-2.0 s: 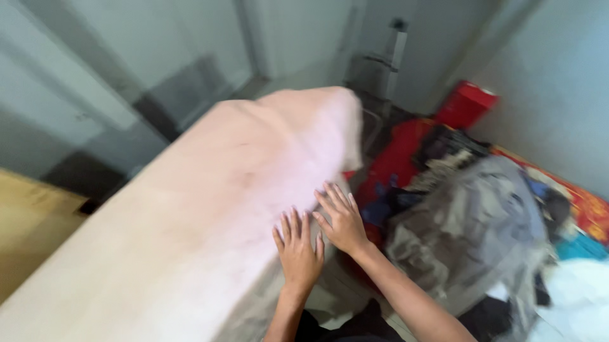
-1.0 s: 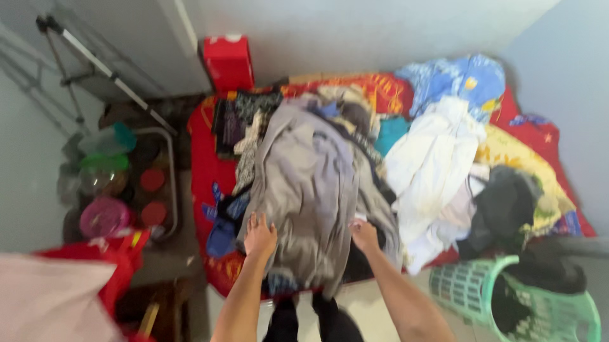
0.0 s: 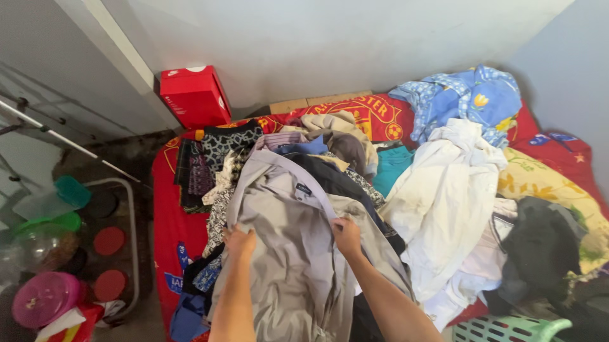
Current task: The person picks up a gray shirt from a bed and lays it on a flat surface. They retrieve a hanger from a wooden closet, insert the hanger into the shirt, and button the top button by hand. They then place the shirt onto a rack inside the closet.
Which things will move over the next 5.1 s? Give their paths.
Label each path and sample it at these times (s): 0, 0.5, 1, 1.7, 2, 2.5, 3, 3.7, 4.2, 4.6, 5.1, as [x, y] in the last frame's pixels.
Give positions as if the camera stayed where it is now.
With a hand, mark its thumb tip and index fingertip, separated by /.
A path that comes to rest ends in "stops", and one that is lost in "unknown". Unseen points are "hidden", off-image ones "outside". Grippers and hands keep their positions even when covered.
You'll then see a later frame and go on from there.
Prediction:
gray button-up shirt: [290, 256] [318, 264] [309, 311] hidden hidden hidden outside outside outside hidden hidden
left hand: [257, 227]/[237, 220] [286, 199]/[306, 169] [219, 258]/[210, 252] outside unknown
right hand: [334, 225]/[333, 217] [344, 216]/[335, 212] [310, 205]/[305, 195] outside unknown

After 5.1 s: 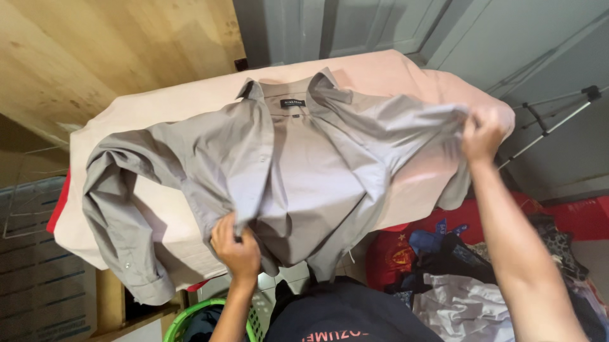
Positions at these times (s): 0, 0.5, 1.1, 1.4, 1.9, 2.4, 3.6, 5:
gray button-up shirt: [295, 171] [291, 187] [275, 184] [276, 183] [283, 176] [287, 157] [282, 164] [286, 166]
left hand: [243, 224]/[237, 212] [271, 255]/[254, 242] [295, 241]/[280, 218] [209, 179]/[208, 177] [203, 127]/[201, 121] [227, 86]/[190, 50] [293, 257]/[287, 243] [204, 238]/[214, 253]
right hand: [469, 113]/[470, 113] [368, 168]/[368, 173] [299, 202]/[302, 183] [348, 183]/[348, 181] [369, 109]/[374, 94] [349, 59]/[358, 35] [312, 231]/[315, 222] [385, 198]/[382, 200]

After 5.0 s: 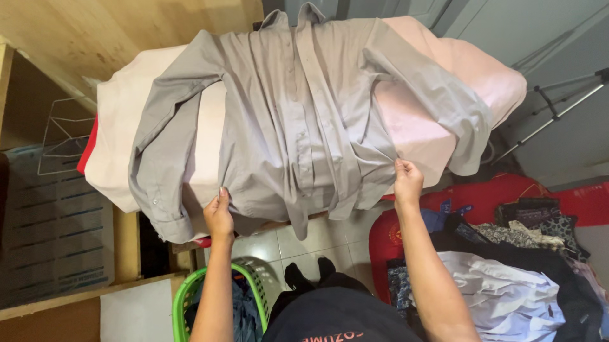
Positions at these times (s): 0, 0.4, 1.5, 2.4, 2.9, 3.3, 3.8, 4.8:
left hand: [222, 189]/[230, 205] [229, 146]/[216, 150] [218, 123]/[210, 140] [309, 191]/[308, 189] [322, 187]/[321, 192] [316, 194]/[315, 192] [308, 203]/[300, 199] [222, 215]/[223, 219]
right hand: [398, 161]/[395, 163] [374, 120]/[382, 119] [387, 107]/[393, 106] [323, 173]/[322, 170] [321, 76]/[326, 69] [311, 35]/[298, 18] [293, 33]/[285, 13] [547, 52]/[545, 49]

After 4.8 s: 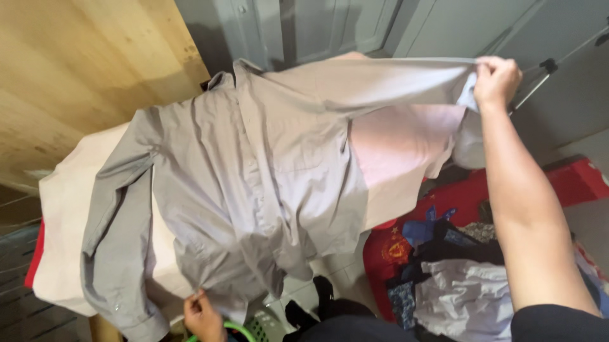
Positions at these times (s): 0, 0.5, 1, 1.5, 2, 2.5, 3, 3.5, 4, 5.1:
gray button-up shirt: [259, 181] [253, 176] [260, 180] [268, 196] [276, 207] [270, 177] [271, 175] [274, 181] [262, 175] [269, 173]
left hand: [200, 289]/[202, 292] [206, 285]/[206, 288] [224, 277]/[231, 283] [217, 294]/[222, 304] [234, 322]/[242, 329] [227, 307]/[233, 315] [221, 281]/[222, 285] [223, 291]/[204, 289] [221, 256]/[199, 261] [213, 280]/[221, 282]
right hand: [481, 63]/[479, 61] [379, 129]/[382, 136] [348, 210]/[356, 209] [363, 240]/[362, 233] [390, 257]/[386, 250] [384, 227]/[388, 229] [358, 217]/[365, 219] [384, 213]/[394, 207] [307, 210]/[310, 207] [276, 237]/[282, 237]

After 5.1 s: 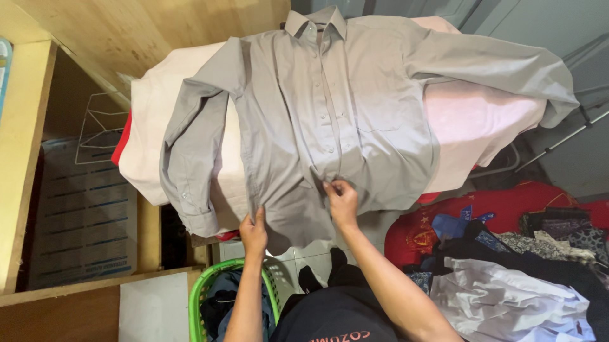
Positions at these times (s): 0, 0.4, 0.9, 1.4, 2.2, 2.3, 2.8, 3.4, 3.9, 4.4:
gray button-up shirt: [328, 128] [322, 132] [326, 126] [319, 133] [320, 125] [319, 118] [319, 118] [320, 115] [334, 106] [326, 113]
left hand: [260, 209]/[265, 213] [240, 183]/[232, 184] [211, 109]/[199, 110] [134, 80]/[118, 70] [162, 93]/[140, 81] [248, 112]/[223, 89] [341, 121]/[333, 96] [430, 121]/[424, 95] [438, 100]/[447, 93] [420, 114]/[436, 103]
right hand: [327, 184]/[330, 186] [338, 138]/[340, 136] [326, 86]/[334, 89] [318, 66]/[326, 70] [343, 65]/[348, 58] [334, 86]/[339, 68] [463, 95]/[469, 94] [567, 50]/[567, 45] [605, 53]/outside [580, 93]/[605, 78]

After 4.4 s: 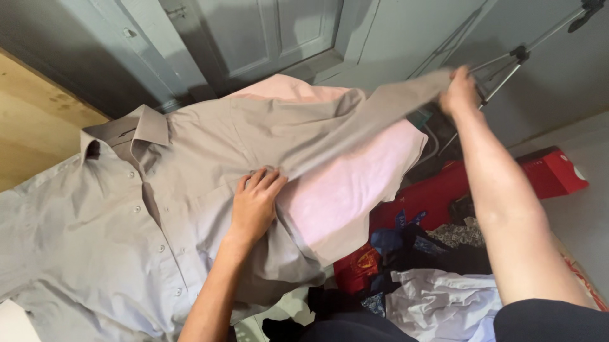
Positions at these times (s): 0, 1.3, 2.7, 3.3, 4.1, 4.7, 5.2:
gray button-up shirt: [157, 233] [148, 228] [98, 273] stops
left hand: [269, 194]/[282, 177] [279, 97]/[276, 97] [141, 319]/[94, 306] outside outside outside outside
right hand: [442, 95]/[459, 75] [380, 134]/[383, 129] [197, 224]/[202, 195] [115, 306]/[112, 270] outside outside outside

